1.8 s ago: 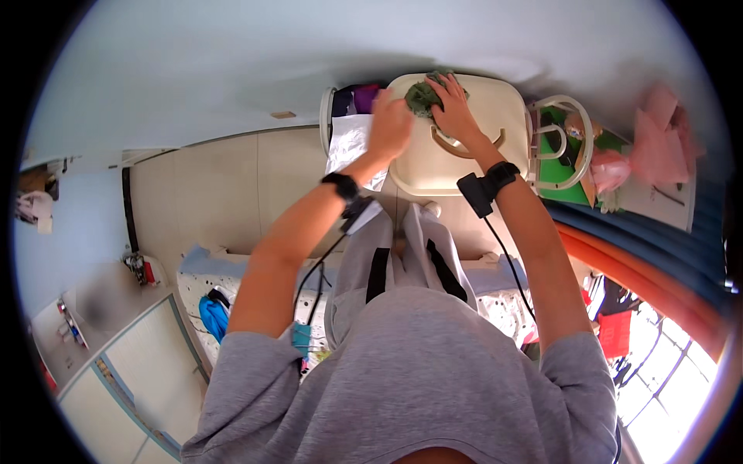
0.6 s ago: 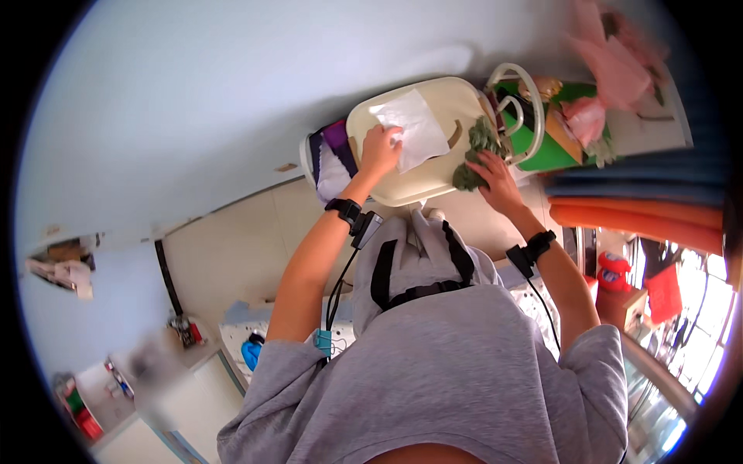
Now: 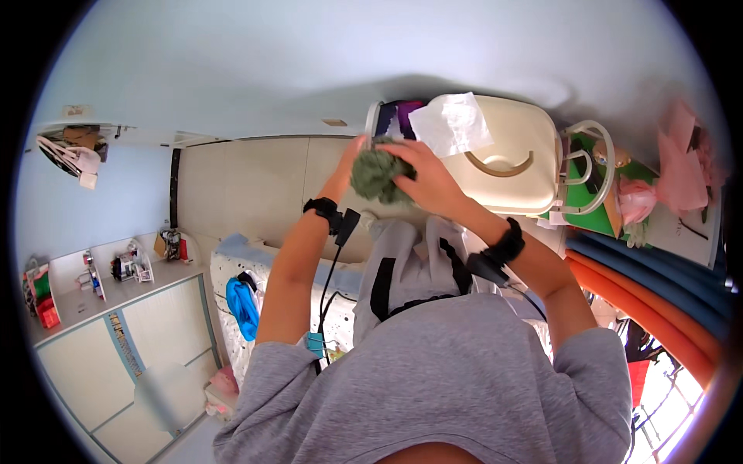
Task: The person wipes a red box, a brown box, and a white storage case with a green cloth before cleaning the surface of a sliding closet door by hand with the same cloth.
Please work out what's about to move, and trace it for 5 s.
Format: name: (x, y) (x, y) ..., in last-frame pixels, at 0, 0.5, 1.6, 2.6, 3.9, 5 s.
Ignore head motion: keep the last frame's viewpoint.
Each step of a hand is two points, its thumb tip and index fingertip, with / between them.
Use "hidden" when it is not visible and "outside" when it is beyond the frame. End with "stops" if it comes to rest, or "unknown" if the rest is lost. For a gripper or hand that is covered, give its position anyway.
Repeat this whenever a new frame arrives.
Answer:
green cloth: (378, 174) (389, 122) (159, 161) (126, 201) (99, 260) (95, 257)
left hand: (372, 151)/(373, 137) (345, 159)/(350, 155) (150, 162)/(160, 156) (122, 227)/(125, 222) (101, 271)/(96, 279) (101, 274)/(102, 284)
right hand: (399, 180)/(382, 150) (387, 130)/(378, 119) (160, 153)/(158, 146) (122, 198)/(122, 192) (99, 257)/(98, 261) (95, 254)/(94, 257)

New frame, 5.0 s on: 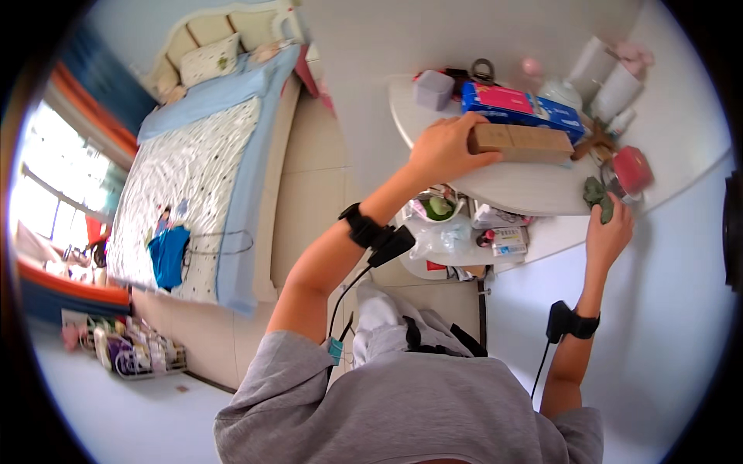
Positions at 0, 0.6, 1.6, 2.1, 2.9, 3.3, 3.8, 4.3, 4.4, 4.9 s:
green cloth: (598, 197) (607, 191) (492, 191) (584, 206) (579, 199) (491, 204) (508, 188) (560, 153) (534, 151) (584, 195)
left hand: (491, 155)/(476, 121) (495, 146)/(477, 111) (480, 149)/(462, 111) (485, 149)/(464, 111) (481, 143)/(461, 105) (472, 143)/(457, 108) (476, 149)/(458, 117) (480, 160)/(470, 125) (478, 165)/(471, 130) (489, 171)/(478, 135)
right hand: (597, 208)/(605, 195) (606, 202)/(611, 189) (498, 201)/(512, 187) (584, 214)/(589, 198) (580, 210)/(586, 192) (507, 208)/(510, 188) (516, 196)/(524, 184) (566, 163)/(572, 142) (535, 164)/(542, 140) (583, 207)/(591, 184)

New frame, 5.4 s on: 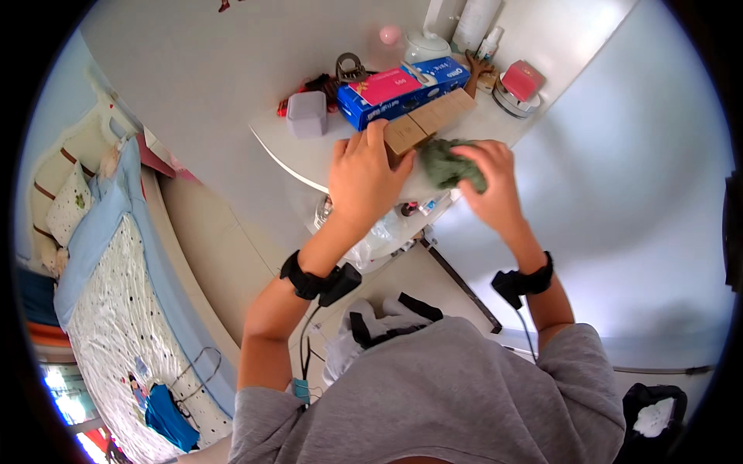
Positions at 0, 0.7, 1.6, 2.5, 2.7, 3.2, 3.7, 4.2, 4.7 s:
green cloth: (449, 166) (488, 129) (478, 148) (562, 92) (558, 87) (561, 89) (560, 79) (585, 118) (573, 107)
red box with gold logo: (522, 80) (522, 80) (522, 80) (512, 81) (503, 78) (558, 108) (592, 122) (541, 74) (519, 85)
left hand: (409, 152)/(385, 125) (406, 155)/(384, 126) (383, 147)/(353, 112) (512, 101)/(478, 62) (507, 101)/(483, 67) (542, 105)/(542, 68) (571, 146)/(581, 97) (533, 92)/(511, 52) (517, 97)/(489, 64)
right hand: (467, 177)/(463, 151) (494, 136)/(497, 123) (488, 161)/(487, 138) (565, 106)/(571, 85) (561, 102)/(571, 81) (558, 107)/(565, 80) (574, 95)/(561, 85) (594, 127)/(580, 111) (562, 122)/(585, 104)

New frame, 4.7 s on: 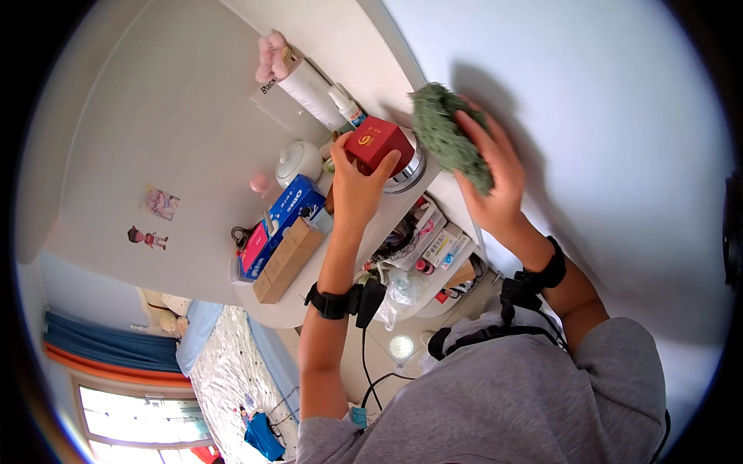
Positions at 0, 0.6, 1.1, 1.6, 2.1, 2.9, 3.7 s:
green cloth: (449, 132) (450, 189) (391, 244) (345, 300) (307, 315) (84, 248) (171, 5)
left hand: (396, 155)/(351, 135) (349, 227)/(338, 204) (280, 300)/(270, 289) (278, 337)/(271, 333) (262, 335)/(250, 329) (185, 261)/(184, 262) (186, 261)/(185, 263)
right hand: (455, 164)/(458, 116) (457, 204)/(453, 172) (407, 261)/(393, 245) (354, 315)/(329, 312) (312, 320)/(288, 319) (101, 246)/(82, 259) (156, 25)/outside

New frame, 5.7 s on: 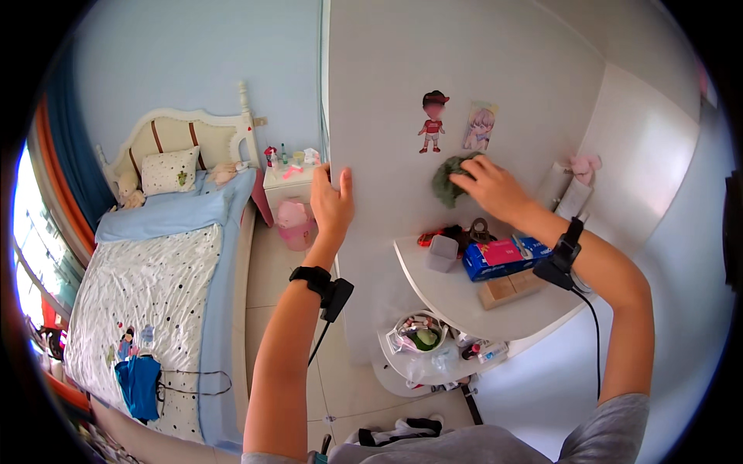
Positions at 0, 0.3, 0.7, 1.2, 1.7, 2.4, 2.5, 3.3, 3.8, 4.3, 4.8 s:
green cloth: (455, 177) (361, 154) (335, 16) (344, 123) (351, 262) (366, 232) (356, 208) (316, 223) (357, 197) (355, 172) (348, 148)
left hand: (347, 167)/(333, 167) (334, 171)/(335, 169) (336, 172)/(339, 169) (319, 154)/(342, 160) (348, 155)/(333, 163) (358, 164)/(343, 168) (356, 166)/(340, 170) (313, 215)/(315, 204) (357, 215)/(352, 177) (357, 187)/(352, 156) (353, 156)/(348, 134)
right hand: (472, 188)/(457, 176) (391, 159)/(367, 145) (368, 14)/outside (360, 145)/(351, 123) (357, 276)/(347, 265) (362, 243)/(371, 223) (354, 219)/(364, 194) (348, 239)/(357, 212) (315, 202)/(313, 186) (352, 187)/(355, 171) (377, 190)/(380, 171)

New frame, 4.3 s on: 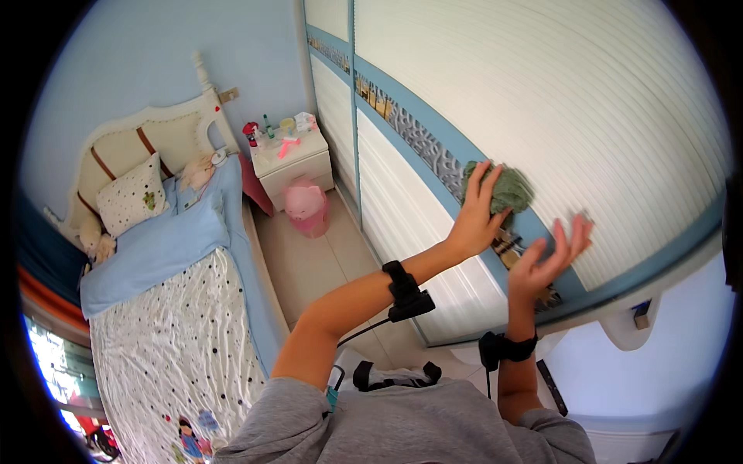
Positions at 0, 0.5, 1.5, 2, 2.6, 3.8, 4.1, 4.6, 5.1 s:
green cloth: (500, 189) (451, 136) (385, 71) outside (403, 13) (384, 54) (424, 77) (560, 198) (546, 157)
left hand: (503, 209)/(496, 165) (463, 150)/(447, 113) (369, 71)/(395, 60) (376, 54)/(376, 40) (378, 55)/(379, 41) (376, 53)/(378, 43) (369, 51)/(371, 44) (397, 66)/(390, 43) (401, 67)/(392, 44)
right hand: (547, 239)/(557, 220) (569, 237)/(586, 221) (388, 90)/(382, 65) (385, 1)/outside (409, 26)/outside (386, 68)/(379, 46) (419, 90)/(421, 63) (545, 200)/(575, 190) (536, 163)/(565, 157)

